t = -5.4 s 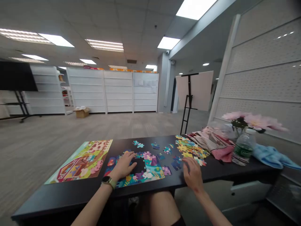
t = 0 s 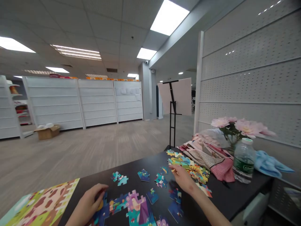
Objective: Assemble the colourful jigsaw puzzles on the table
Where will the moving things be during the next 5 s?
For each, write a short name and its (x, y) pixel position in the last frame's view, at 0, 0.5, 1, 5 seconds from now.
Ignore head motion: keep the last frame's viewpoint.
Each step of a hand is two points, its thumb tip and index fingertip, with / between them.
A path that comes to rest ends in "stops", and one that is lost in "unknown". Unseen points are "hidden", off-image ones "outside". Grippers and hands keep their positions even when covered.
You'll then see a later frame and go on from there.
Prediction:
teal patterned jigsaw piece: (161, 180) (155, 171) (151, 163) (157, 179)
left hand: (106, 189)/(109, 189) (105, 192)/(109, 193) (104, 190)/(106, 193) outside/(103, 215)
right hand: (174, 171)/(169, 168) (146, 175)/(147, 172) (152, 161)/(149, 159) (129, 222)/(125, 209)

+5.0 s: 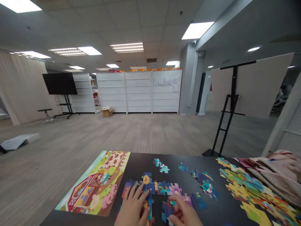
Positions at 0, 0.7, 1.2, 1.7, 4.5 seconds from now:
blue and teal jigsaw piece: (167, 210) (155, 199) (154, 197) (155, 198) (159, 200)
left hand: (146, 207)/(151, 191) (146, 207)/(151, 192) (146, 207)/(150, 191) (143, 205)/(149, 191) (148, 211)/(155, 201)
right hand: (175, 213)/(170, 198) (163, 205)/(157, 195) (161, 205)/(156, 199) (160, 205)/(156, 200) (220, 199)/(215, 189)

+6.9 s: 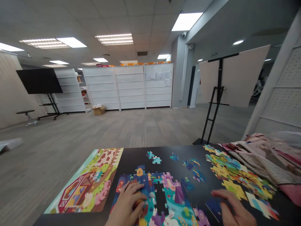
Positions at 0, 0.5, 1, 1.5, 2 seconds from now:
light turquoise jigsaw piece: (157, 160) (157, 160) (157, 160) (157, 161) (156, 196)

